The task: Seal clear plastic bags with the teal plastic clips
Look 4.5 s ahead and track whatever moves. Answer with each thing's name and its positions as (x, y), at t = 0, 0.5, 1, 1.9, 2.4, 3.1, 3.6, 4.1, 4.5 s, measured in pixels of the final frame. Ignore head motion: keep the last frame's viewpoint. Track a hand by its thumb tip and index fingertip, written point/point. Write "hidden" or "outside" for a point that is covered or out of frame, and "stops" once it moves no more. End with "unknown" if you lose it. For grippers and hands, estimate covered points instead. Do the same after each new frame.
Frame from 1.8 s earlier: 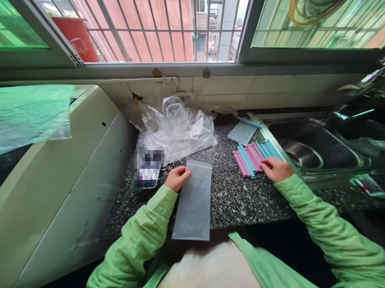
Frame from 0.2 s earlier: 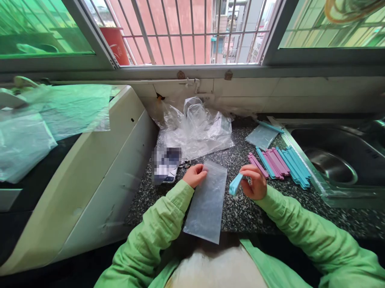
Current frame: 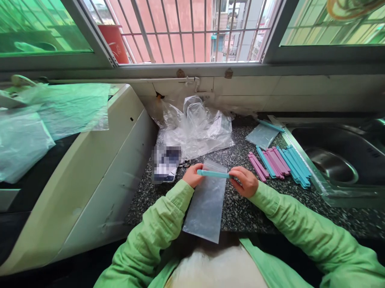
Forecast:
left hand: (210, 172)/(207, 172) (206, 171)/(206, 171) (202, 161)/(205, 170) (204, 162)/(203, 173) stops
right hand: (233, 178)/(229, 176) (229, 178)/(224, 175) (227, 179)/(226, 177) (221, 178)/(224, 178) (221, 179)/(224, 178) stops

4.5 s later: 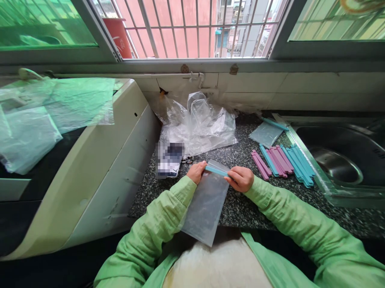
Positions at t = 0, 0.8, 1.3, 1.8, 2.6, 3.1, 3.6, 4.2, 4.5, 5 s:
small frosted zip bag: (206, 202) (206, 202) (206, 202) (206, 202) (208, 190) (212, 189) stops
teal plastic sealing clip: (217, 170) (218, 169) (218, 166) (218, 163) (227, 162) (232, 161) (231, 164) (228, 166) (224, 166) (221, 168)
left hand: (209, 159)/(207, 171) (209, 162)/(209, 169) (212, 164)/(207, 167) (206, 160)/(201, 164) (208, 161)/(202, 163) (209, 163)/(204, 165) stops
right hand: (226, 177)/(227, 176) (226, 174)/(227, 172) (226, 174)/(227, 170) (233, 166)/(233, 166) (233, 166)/(234, 164) (235, 163)/(235, 163) (234, 165)/(235, 165) (233, 170)/(231, 167) (233, 171)/(230, 164) (231, 172)/(226, 166)

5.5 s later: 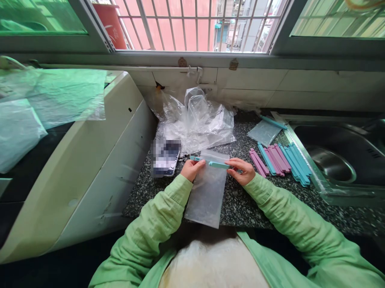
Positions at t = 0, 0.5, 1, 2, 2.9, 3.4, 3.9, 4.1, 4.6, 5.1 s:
small frosted zip bag: (208, 188) (208, 189) (212, 191) (212, 192) (210, 195) (211, 194) (213, 188) (213, 187) (216, 184) (220, 179)
teal plastic sealing clip: (217, 164) (216, 167) (212, 164) (216, 164) (217, 168) (218, 167) (221, 163) (222, 160) (226, 160) (230, 155)
left hand: (207, 161)/(204, 165) (209, 162)/(205, 165) (214, 167)/(208, 168) (211, 164)/(206, 165) (212, 167)/(210, 169) (213, 166)/(210, 169) (217, 169)/(210, 175) (218, 169)/(210, 175) (219, 174)/(208, 177) (219, 172)/(209, 177)
right hand: (228, 170)/(225, 164) (228, 167)/(225, 156) (227, 166)/(228, 165) (225, 169)/(225, 166) (224, 172)/(225, 173) (223, 172)/(227, 173) (227, 166)/(230, 168) (227, 164)/(229, 167) (231, 163)/(233, 166) (234, 158)/(236, 161)

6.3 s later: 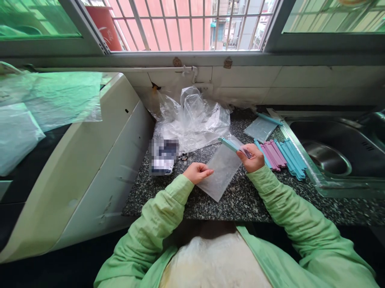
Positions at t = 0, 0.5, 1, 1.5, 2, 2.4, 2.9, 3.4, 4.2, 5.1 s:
small frosted zip bag: (221, 168) (225, 161) (221, 182) (217, 182) (217, 177) (216, 176) (214, 173) (213, 174) (203, 164) (223, 187)
teal plastic sealing clip: (232, 146) (239, 140) (228, 155) (219, 158) (218, 154) (215, 151) (211, 148) (210, 149) (197, 143) (232, 161)
left hand: (216, 172)/(204, 176) (213, 168)/(201, 173) (215, 177)/(209, 179) (210, 154)/(207, 156) (207, 152)/(203, 155) (205, 151)/(201, 153) (199, 148)/(197, 151) (198, 149)/(196, 151) (187, 145)/(185, 148) (223, 159)/(219, 159)
right hand: (237, 150)/(239, 153) (244, 146)/(245, 149) (233, 159)/(234, 159) (226, 162)/(226, 159) (225, 160)/(226, 162) (223, 162)/(225, 164) (221, 165)/(225, 169) (220, 166)/(224, 169) (221, 175)/(224, 177) (239, 166)/(241, 165)

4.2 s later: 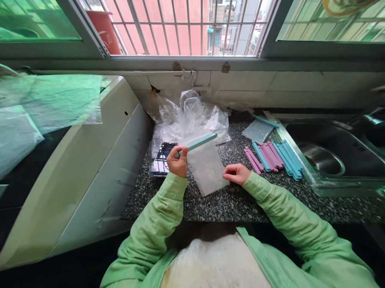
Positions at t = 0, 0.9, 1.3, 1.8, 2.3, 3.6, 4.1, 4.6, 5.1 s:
small frosted zip bag: (206, 164) (224, 187) (250, 148) (263, 126) (258, 125) (257, 132) stops
teal plastic sealing clip: (198, 144) (231, 162) (254, 134) (267, 121) (264, 123) stops
wide crinkled clear plastic bag: hidden hidden hidden hidden hidden (196, 118) (208, 112) (225, 150) (221, 163)
left hand: (187, 147)/(185, 150) (223, 160)/(219, 161) (233, 154)/(227, 155) (237, 133)/(238, 135) (232, 129)/(231, 130) (192, 122)/(190, 125) (188, 111)/(184, 115) (211, 164)/(209, 165) (219, 177)/(214, 179)
right hand: (221, 176)/(223, 178) (238, 167)/(240, 166) (261, 143)/(263, 144) (271, 130)/(274, 131) (264, 131)/(271, 133) (198, 116)/(197, 120) (237, 91)/(238, 87) (245, 132)/(243, 133) (236, 167)/(233, 158)

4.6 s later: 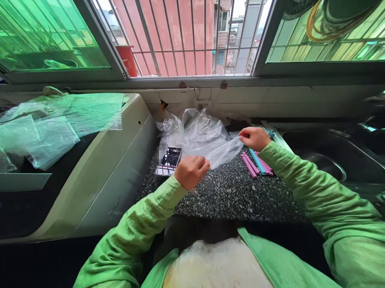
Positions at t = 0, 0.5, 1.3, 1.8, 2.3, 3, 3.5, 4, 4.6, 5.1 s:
wide crinkled clear plastic bag: (221, 152) (218, 163) (237, 166) (228, 175) (224, 178) (223, 177) (226, 174) (230, 170) (227, 171) (235, 171)
left hand: (208, 163)/(207, 164) (215, 175)/(211, 177) (204, 171)/(205, 171) (193, 157)/(191, 164) (202, 158)/(200, 162) (210, 212)/(208, 204) (213, 200)/(214, 197) (203, 188)/(204, 188) (212, 191)/(209, 197) (226, 197)/(226, 203)
right hand: (239, 138)/(238, 139) (230, 167)/(228, 159) (256, 168)/(252, 170) (255, 146)/(257, 148) (244, 158)/(246, 161) (245, 189)/(251, 196) (248, 186)/(253, 193) (259, 182)/(262, 188) (263, 176)/(262, 176) (245, 173)/(251, 170)

